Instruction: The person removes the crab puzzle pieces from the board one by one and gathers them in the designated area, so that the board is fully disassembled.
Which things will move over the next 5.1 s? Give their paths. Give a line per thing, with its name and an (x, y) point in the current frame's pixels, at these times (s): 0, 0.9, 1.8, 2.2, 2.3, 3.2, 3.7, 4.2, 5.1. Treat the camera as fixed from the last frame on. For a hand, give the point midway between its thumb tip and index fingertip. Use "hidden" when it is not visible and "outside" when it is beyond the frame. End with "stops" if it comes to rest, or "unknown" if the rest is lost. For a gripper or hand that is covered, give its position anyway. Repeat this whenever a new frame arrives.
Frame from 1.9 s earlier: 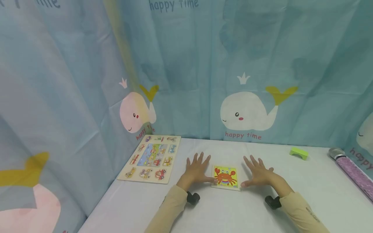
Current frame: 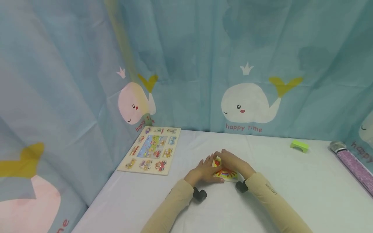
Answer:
red claw corner puzzle piece: (217, 162) (218, 161) (248, 159) stops
right hand: (214, 161) (217, 159) (247, 156) (246, 157) (247, 157) (219, 162) (218, 164) (218, 164) (224, 161)

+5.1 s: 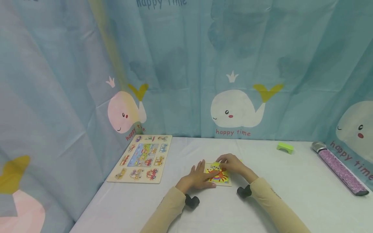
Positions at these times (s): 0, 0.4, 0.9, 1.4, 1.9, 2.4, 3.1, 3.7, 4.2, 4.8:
yellow edge puzzle piece with crab eyes: (217, 164) (232, 154) (250, 159) (250, 162) stops
red claw corner puzzle piece: (224, 168) (224, 168) (224, 168) (224, 168) (224, 168) (224, 168) (224, 167) (224, 166) (226, 167) (252, 157)
right hand: (215, 165) (232, 153) (252, 158) (251, 162) (247, 159) (218, 170) (219, 172) (218, 169) (223, 165) (252, 155)

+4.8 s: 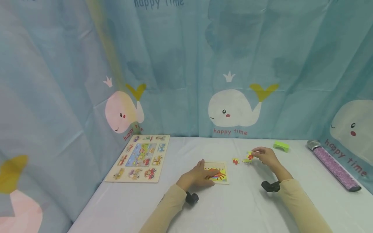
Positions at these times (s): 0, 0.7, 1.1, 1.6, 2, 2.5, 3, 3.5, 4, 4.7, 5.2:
red claw corner puzzle piece: (249, 156) (261, 162) stops
crab legs edge puzzle piece: (208, 169) (208, 169) (208, 169) (208, 169) (208, 169) (207, 171) (208, 170) (210, 166) (233, 162) (238, 170) (238, 171)
right hand: (249, 153) (260, 160) (261, 162) (241, 155) (207, 169) (206, 172) (206, 170) (209, 167) (232, 162) (237, 170) (235, 169)

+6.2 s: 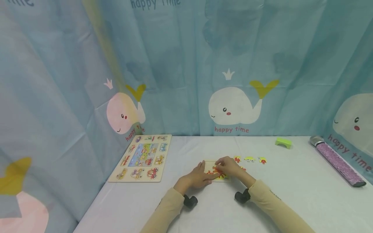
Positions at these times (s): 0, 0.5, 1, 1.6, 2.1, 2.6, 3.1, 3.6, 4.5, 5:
orange crab body puzzle piece: (217, 168) (218, 166) (218, 166) (241, 160) (254, 168) stops
right hand: (213, 168) (212, 167) (214, 164) (241, 156) (252, 166) (253, 168) (222, 168) (218, 172) (222, 168) (226, 163)

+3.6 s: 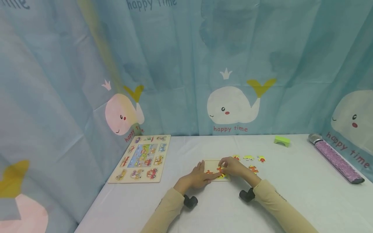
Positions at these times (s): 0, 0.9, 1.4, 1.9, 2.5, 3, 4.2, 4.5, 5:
crab legs edge puzzle piece: (222, 169) (222, 168) (225, 164) (247, 162) (266, 169) stops
right hand: (217, 171) (221, 168) (225, 162) (245, 160) (265, 167) (266, 168) (206, 173) stops

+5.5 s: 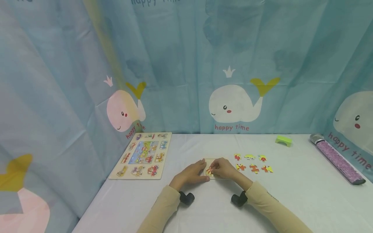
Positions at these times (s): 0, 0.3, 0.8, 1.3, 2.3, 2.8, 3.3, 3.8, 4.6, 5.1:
striped crab legs corner puzzle piece: (210, 171) (209, 171) (223, 164) (242, 177) stops
purple striped edge puzzle piece: (217, 173) (217, 173) (217, 173) (217, 173) (217, 173) (215, 173) (215, 173) (216, 173) (221, 170) (254, 181)
right hand: (208, 171) (207, 172) (219, 165) (240, 175) (222, 170) (212, 175) (213, 176) (213, 176) (220, 171) (253, 179)

